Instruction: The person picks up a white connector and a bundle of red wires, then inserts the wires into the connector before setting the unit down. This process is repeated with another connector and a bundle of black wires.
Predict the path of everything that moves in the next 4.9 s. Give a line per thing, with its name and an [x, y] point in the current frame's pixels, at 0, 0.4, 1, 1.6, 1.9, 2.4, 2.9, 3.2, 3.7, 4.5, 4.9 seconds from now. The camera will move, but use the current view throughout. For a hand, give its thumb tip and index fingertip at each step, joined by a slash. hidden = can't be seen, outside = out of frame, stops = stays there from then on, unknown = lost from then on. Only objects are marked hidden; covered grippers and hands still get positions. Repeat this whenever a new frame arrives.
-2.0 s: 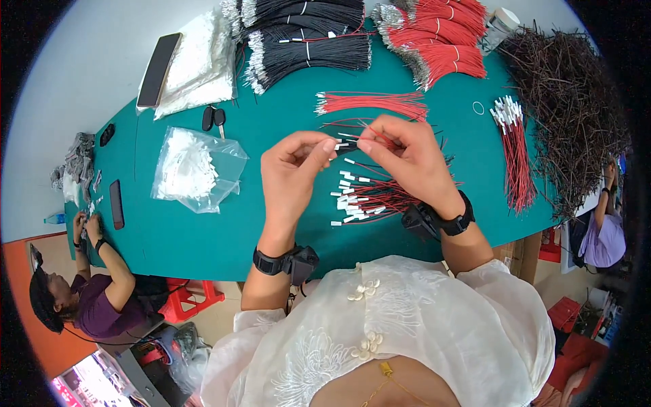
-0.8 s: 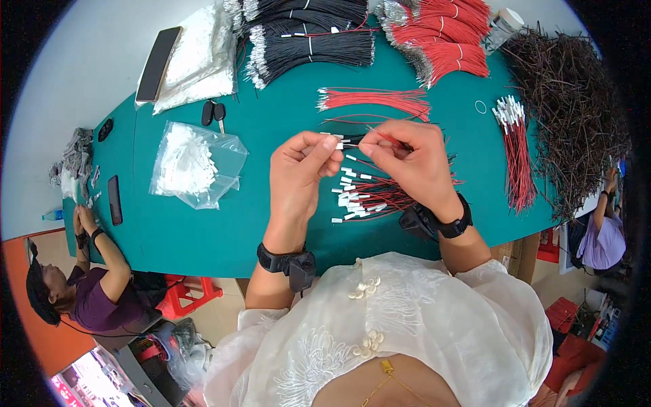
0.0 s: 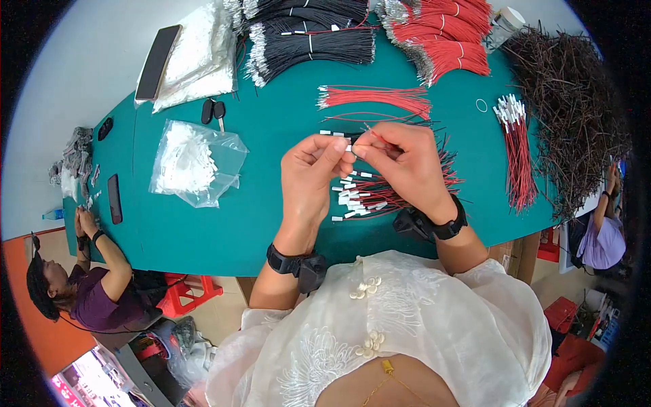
small bunch of red wires: [389, 143] [394, 144] [421, 134] [400, 124] [396, 138] [397, 137] [398, 139] [400, 138] [402, 141] [397, 144] [396, 145]
black wire with white connector: [348, 149] [353, 149] [349, 163] stops
black wire with white connector: hidden hidden hidden [340, 128] [343, 137] [344, 139] [345, 139] [345, 137] [348, 141] [353, 146] [354, 147]
left hand: [340, 139]/[344, 141] [341, 139]/[347, 141] [346, 151]/[344, 145] [336, 130]/[338, 126] [336, 135]/[341, 133] stops
right hand: [362, 149]/[365, 146] [372, 146]/[376, 148] [405, 126]/[409, 127] [385, 126]/[387, 130] [373, 141]/[382, 145] [369, 142]/[373, 144] [369, 142]/[372, 140] [374, 140]/[377, 137] [378, 142]/[382, 141] [370, 144]/[375, 141] [368, 144]/[373, 144]

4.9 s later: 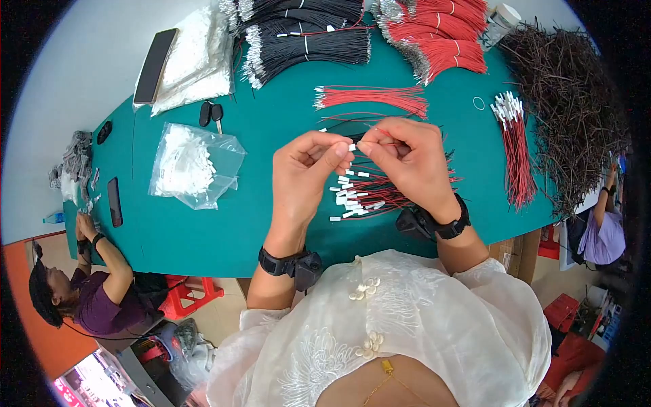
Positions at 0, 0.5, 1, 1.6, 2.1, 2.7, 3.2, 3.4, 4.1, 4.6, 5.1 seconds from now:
small bunch of red wires: [393, 144] [446, 141] [418, 143] [411, 133] [401, 133] [398, 140] [397, 140] [402, 139] [397, 145] stops
black wire with white connector: [351, 148] [328, 168] [340, 173] hidden hidden hidden hidden hidden hidden hidden hidden
black wire with white connector: hidden hidden hidden hidden [340, 132] [341, 140] [342, 140] [342, 141] [348, 146] [348, 148] [353, 150]
left hand: [343, 144]/[346, 140] [321, 167]/[317, 156] [340, 179]/[335, 165] [342, 141]/[340, 136] [333, 133]/[335, 127] [338, 142]/[337, 135] [341, 141]/[339, 134] [336, 139]/[337, 132] [341, 145]/[342, 138] [342, 147]/[342, 140] [346, 149]/[348, 144]
right hand: [365, 144]/[369, 144] [427, 127]/[438, 138] [399, 137]/[410, 143] [395, 130]/[397, 125] [377, 133]/[377, 129] [373, 140]/[371, 133] [372, 142]/[371, 135] [378, 139]/[377, 132] [371, 143]/[370, 138] [367, 144]/[367, 140] [377, 147]/[377, 144]

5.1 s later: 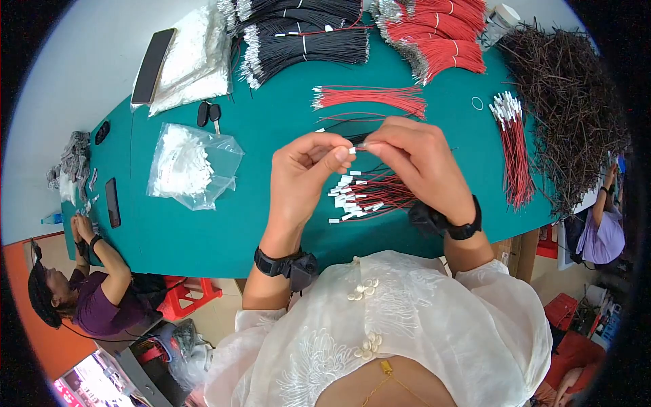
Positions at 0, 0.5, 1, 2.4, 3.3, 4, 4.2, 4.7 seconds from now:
small bunch of red wires: [395, 149] [422, 137] [400, 136] [397, 143] [394, 147] [392, 150] [381, 149] hidden
black wire with white connector: [352, 151] [355, 173] stops
black wire with white connector: hidden hidden [329, 132] [335, 144] [339, 149] [347, 151] [331, 151] hidden
left hand: [345, 149]/[346, 144] [332, 152]/[327, 144] [327, 135]/[326, 127] [334, 148]/[331, 138] [339, 152]/[336, 143] [346, 153]/[344, 145] [332, 153]/[328, 146] [314, 165]/[309, 160]
right hand: [375, 147]/[376, 144] [405, 135]/[411, 137] [375, 137]/[374, 129] [372, 142]/[377, 140] [369, 146]/[374, 145] [363, 147]/[367, 145] [378, 148]/[379, 147] [379, 152]/[380, 146]

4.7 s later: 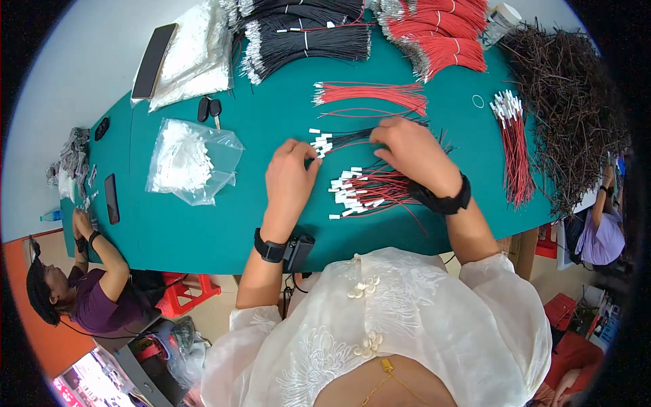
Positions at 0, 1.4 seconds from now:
left hand: [315, 161]/[310, 156] [336, 158]/[332, 146]
right hand: [380, 149]/[381, 143] [392, 140]/[395, 128]

